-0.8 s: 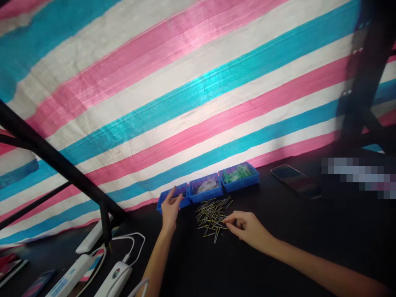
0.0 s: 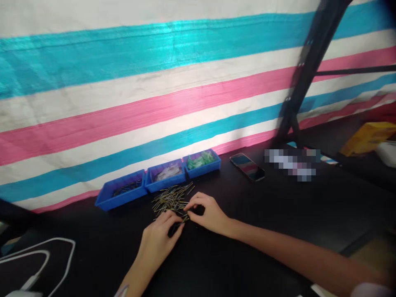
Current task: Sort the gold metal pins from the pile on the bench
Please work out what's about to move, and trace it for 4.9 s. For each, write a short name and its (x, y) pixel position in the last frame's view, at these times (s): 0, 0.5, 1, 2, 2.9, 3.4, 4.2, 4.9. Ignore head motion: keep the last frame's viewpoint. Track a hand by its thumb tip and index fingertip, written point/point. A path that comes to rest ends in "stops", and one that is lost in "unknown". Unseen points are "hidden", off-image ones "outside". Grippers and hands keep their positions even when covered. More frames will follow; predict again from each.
thin gold metal pin: (185, 217) (182, 216) (183, 216) (181, 217) (180, 218) (146, 196) hidden hidden
left hand: (182, 224)/(182, 224) (181, 220)/(181, 219) (181, 220)/(182, 218) (181, 221)/(182, 217) (181, 221)/(182, 219) (146, 202)/(143, 200) (156, 203)/(152, 206) (174, 219)/(168, 227)
right hand: (191, 213)/(185, 211) (188, 217)/(184, 214) (187, 217)/(185, 216) (188, 214)/(184, 212) (184, 214)/(186, 215) (187, 212)/(186, 215) (187, 220)/(185, 221) (190, 220)/(185, 221)

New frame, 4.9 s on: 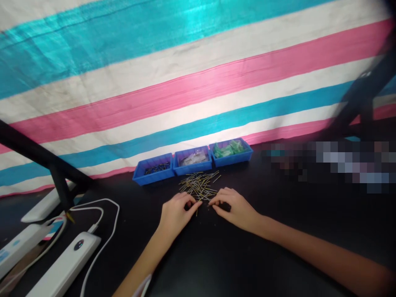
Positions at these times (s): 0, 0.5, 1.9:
thin gold metal pin: (197, 212) (212, 214) (212, 205)
left hand: (201, 203)/(194, 209) (210, 215)/(207, 213) (211, 210)/(209, 210)

